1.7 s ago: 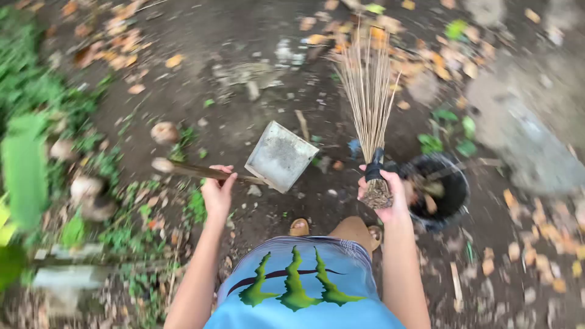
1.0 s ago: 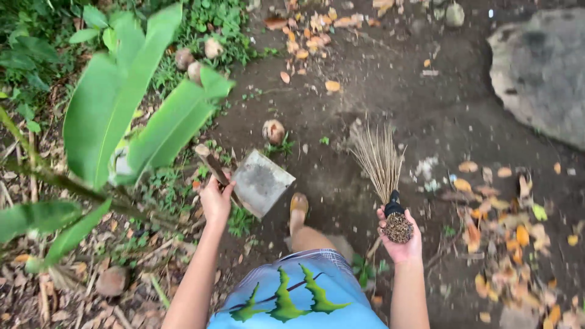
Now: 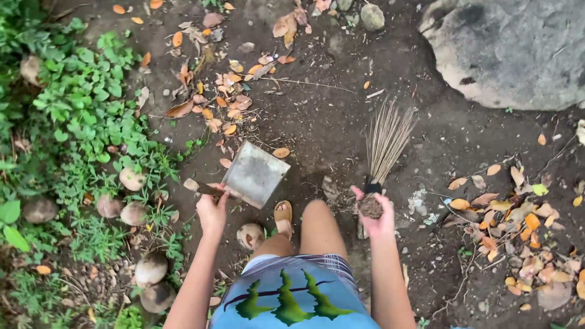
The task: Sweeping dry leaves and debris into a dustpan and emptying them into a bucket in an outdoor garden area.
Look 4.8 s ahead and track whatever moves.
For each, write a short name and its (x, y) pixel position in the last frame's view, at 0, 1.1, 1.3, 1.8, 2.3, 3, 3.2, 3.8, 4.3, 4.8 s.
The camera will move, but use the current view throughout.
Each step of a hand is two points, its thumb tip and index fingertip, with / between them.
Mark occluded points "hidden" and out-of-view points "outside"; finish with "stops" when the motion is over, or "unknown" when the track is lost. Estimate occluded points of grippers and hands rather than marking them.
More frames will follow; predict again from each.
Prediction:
stick broom with black binding: (382, 160) (343, 69) (414, 33) (310, 67) (318, 31) (291, 4) outside outside outside outside
metal dustpan with long wooden handle: (251, 176) (260, 62) (250, 60) (237, 40) (215, 12) outside outside outside outside outside
pile of dry leaves: (222, 96) (222, 96) (222, 96) (222, 96) (222, 96) outside outside outside outside outside
left hand: (226, 192)/(220, 189) (216, 67)/(212, 63) (209, 69)/(205, 66) (196, 51)/(191, 47) (173, 27)/(166, 23) outside outside outside outside outside
right hand: (378, 195)/(370, 186) (358, 104)/(355, 99) (384, 72)/(403, 64) (340, 100)/(335, 90) (300, 66)/(310, 65) (294, 32)/(298, 36) (316, 11)/(324, 19) (307, 21)/(316, 28) outside outside/(296, 4)

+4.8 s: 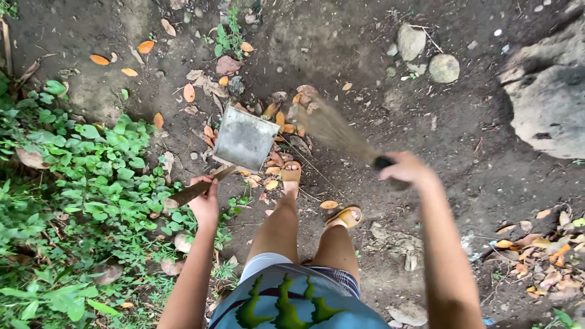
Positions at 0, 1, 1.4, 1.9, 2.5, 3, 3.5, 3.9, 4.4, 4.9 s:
stick broom with black binding: (347, 140) (487, 66) outside outside outside outside outside (360, 74) outside outside
metal dustpan with long wooden handle: (242, 143) (307, 78) outside outside outside outside (318, 87) (237, 211) (190, 139) (127, 91)
pile of dry leaves: (279, 133) (251, 128) stops
left hand: (216, 180)/(210, 182) (274, 105)/(270, 102) outside outside outside outside (313, 150)/(307, 158) (262, 252)/(261, 263) (188, 236)/(185, 245) (129, 184)/(122, 193)
right hand: (384, 178)/(379, 159) (456, 146)/(452, 131) outside outside outside outside (529, 5)/(506, 17) (424, 80)/(401, 75) (317, 53)/(319, 33) outside

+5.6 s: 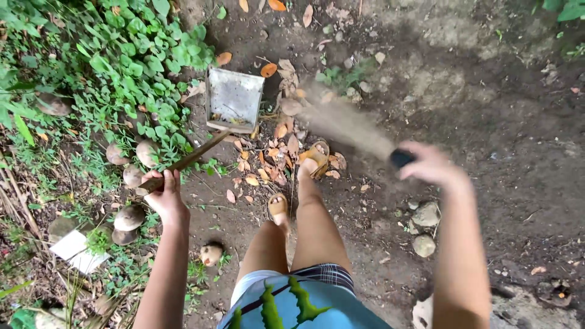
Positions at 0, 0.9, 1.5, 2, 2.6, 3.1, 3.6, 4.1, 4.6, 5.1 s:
stick broom with black binding: (361, 135) outside outside outside outside (207, 81) (192, 115) (192, 147) (144, 128) (130, 121)
metal dustpan with long wooden handle: (232, 104) (180, 45) (125, 11) (111, 10) (101, 5) (109, 20) (115, 56) (122, 80) (114, 74) (106, 61)
pile of dry leaves: (276, 151) (275, 137) (275, 137) (275, 137) (275, 137) (279, 134) (282, 145) (280, 156) (252, 167) (252, 167)
left hand: (168, 172)/(159, 176) (106, 95)/(96, 93) (59, 60)/(49, 57) (47, 54)/(38, 52) (44, 55)/(35, 53) (44, 61)/(35, 59) (20, 74)/(6, 70) (1, 72)/outside outside outside
right hand: (403, 178)/(396, 153) (317, 60)/(336, 36) (243, 29)/(254, 12) outside (193, 4)/outside (201, 117)/(213, 113) (182, 134)/(180, 134) (181, 157)/(179, 154) (131, 140)/(130, 137) (112, 131)/(111, 131)

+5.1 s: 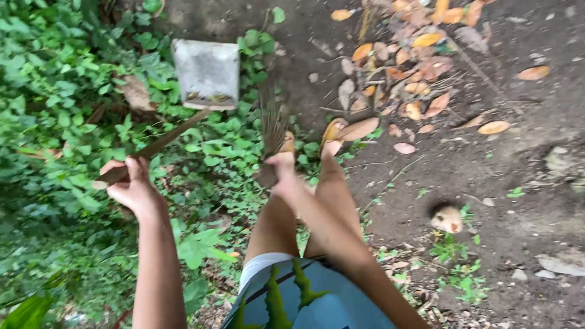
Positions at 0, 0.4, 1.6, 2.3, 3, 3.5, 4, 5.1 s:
stick broom with black binding: (272, 135) (288, 153) (289, 103) (202, 122) (214, 121) (336, 116) (277, 93) (369, 60)
metal dustpan with long wooden handle: (207, 78) (190, 80) (228, 96) (235, 92) (238, 93) (238, 87) (200, 78) (244, 13)
pile of dry leaves: (411, 64) (411, 64) (411, 64) (411, 64) (411, 64) (411, 64) (411, 64) (428, 31)
left hand: (129, 162)/(120, 168) (124, 158)/(112, 162) (206, 139)/(200, 138) (235, 144)/(234, 124) (232, 148)/(236, 125) (183, 145)/(179, 141) (136, 144)/(123, 147) (158, 81)/(142, 82)
right hand: (271, 159)/(269, 161) (278, 192)/(280, 189) (293, 156)/(301, 123) (307, 160)/(323, 139) (244, 125)/(235, 128) (345, 125)/(337, 124) (277, 122)/(277, 125) (344, 70)/(337, 74)

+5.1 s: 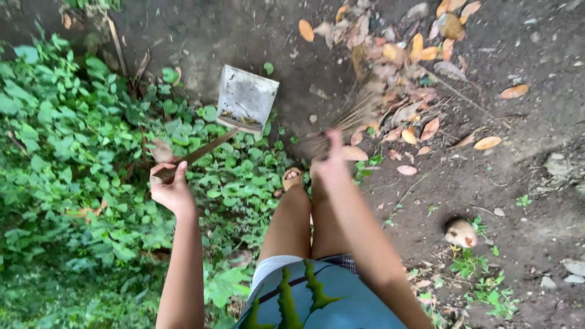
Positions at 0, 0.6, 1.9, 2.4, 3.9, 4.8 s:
stick broom with black binding: (347, 121) (317, 64) outside outside outside (515, 220)
metal dustpan with long wooden handle: (245, 102) (225, 33) outside outside (502, 145) (389, 191)
pile of dry leaves: (398, 82) (405, 59) outside (435, 13) (452, 156) (452, 156)
left hand: (185, 162)/(173, 166) (166, 88)/(153, 86) outside outside (418, 165)/(417, 165) (337, 232)/(334, 235)
right hand: (329, 130)/(324, 133) (291, 70)/(287, 72) outside outside (576, 280)/(570, 265) (492, 258)/(511, 246)

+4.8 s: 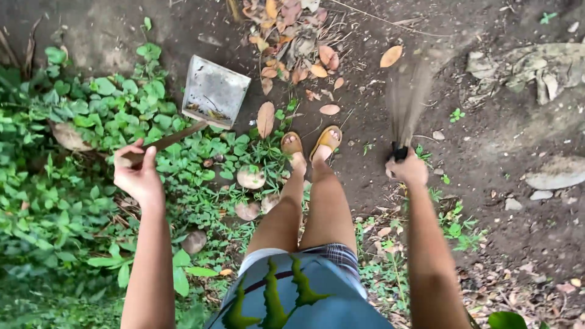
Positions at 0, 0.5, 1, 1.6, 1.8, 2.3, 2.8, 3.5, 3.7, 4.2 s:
stick broom with black binding: (404, 117) (383, 120) (347, 128) (281, 132) (282, 121) (270, 143) (267, 154) (270, 145) (277, 134) (308, 128)
metal dustpan with long wooden handle: (214, 95) (223, 103) (202, 112) (167, 139) (155, 145) (161, 151) (157, 155) (161, 165) (165, 164) (215, 132)
pile of dry leaves: (292, 41) (292, 41) (282, 62) (276, 59) (262, 50) (253, 63) (257, 69) (269, 65) (266, 62) (282, 43)
left hand: (154, 148)/(142, 149) (148, 158)/(135, 160) (143, 174)/(129, 179) (125, 214)/(112, 221) (121, 222)/(110, 230) (129, 228)/(119, 235) (131, 230)/(121, 239) (136, 235)/(126, 242) (143, 232)/(134, 240) (195, 182)/(187, 185)
right hand: (388, 165)/(409, 149) (377, 159)/(388, 148) (356, 151)/(358, 149) (292, 164)/(292, 166) (286, 183)/(295, 167) (270, 200)/(274, 181) (265, 207)/(269, 198) (275, 179)/(278, 178) (275, 191)/(280, 181) (340, 177)/(335, 171)

